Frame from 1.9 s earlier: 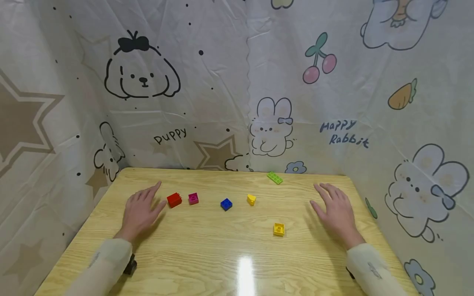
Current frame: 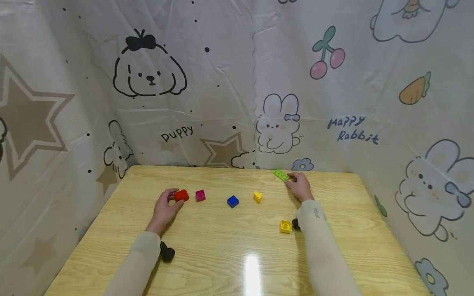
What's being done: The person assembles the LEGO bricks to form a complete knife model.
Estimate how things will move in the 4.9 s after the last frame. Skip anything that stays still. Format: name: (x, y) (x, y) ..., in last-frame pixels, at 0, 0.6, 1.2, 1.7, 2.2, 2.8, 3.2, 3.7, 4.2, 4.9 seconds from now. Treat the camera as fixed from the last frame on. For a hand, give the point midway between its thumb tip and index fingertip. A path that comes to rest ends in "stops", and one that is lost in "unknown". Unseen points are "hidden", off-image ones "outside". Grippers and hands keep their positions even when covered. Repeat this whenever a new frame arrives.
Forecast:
red LEGO brick: (181, 196) (182, 196) (181, 195) (187, 196) (212, 205) (236, 223) (241, 231) stops
left hand: (181, 193) (182, 193) (182, 193) (188, 195) (213, 202) (236, 219) (242, 228) stops

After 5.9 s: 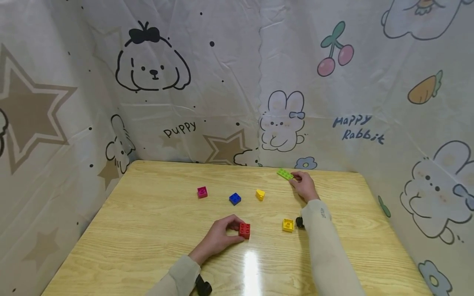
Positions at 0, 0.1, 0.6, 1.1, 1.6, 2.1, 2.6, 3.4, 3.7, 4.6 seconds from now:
lime green LEGO plate: (285, 174) (285, 174) (284, 175) (281, 174) (274, 182) (262, 194) (252, 210) (245, 221) (244, 223) (244, 225)
left hand: (245, 229) (245, 229) (245, 229) (245, 228) (244, 225) (240, 210) (240, 208) (242, 217) stops
right hand: (289, 176) (289, 176) (289, 175) (287, 175) (280, 182) (268, 193) (258, 208) (252, 218) (251, 221) (251, 224)

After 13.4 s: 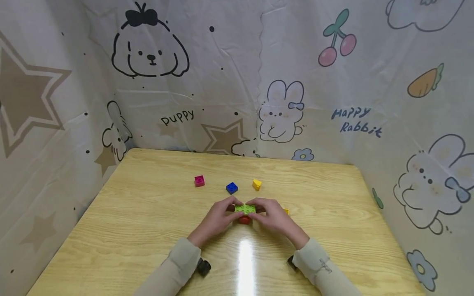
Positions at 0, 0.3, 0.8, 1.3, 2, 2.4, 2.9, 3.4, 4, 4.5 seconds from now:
left hand: (243, 208) (243, 207) (243, 210) (243, 211) (243, 212) (242, 211) (242, 211) (243, 211) (242, 210) (236, 196)

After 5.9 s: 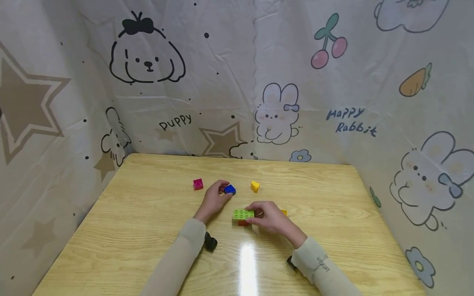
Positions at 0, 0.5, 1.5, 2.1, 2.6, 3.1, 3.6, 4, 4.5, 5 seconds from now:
blue LEGO brick: (230, 190) (230, 192) (239, 209) (242, 211) stops
left hand: (231, 187) (231, 189) (240, 205) (243, 208) stops

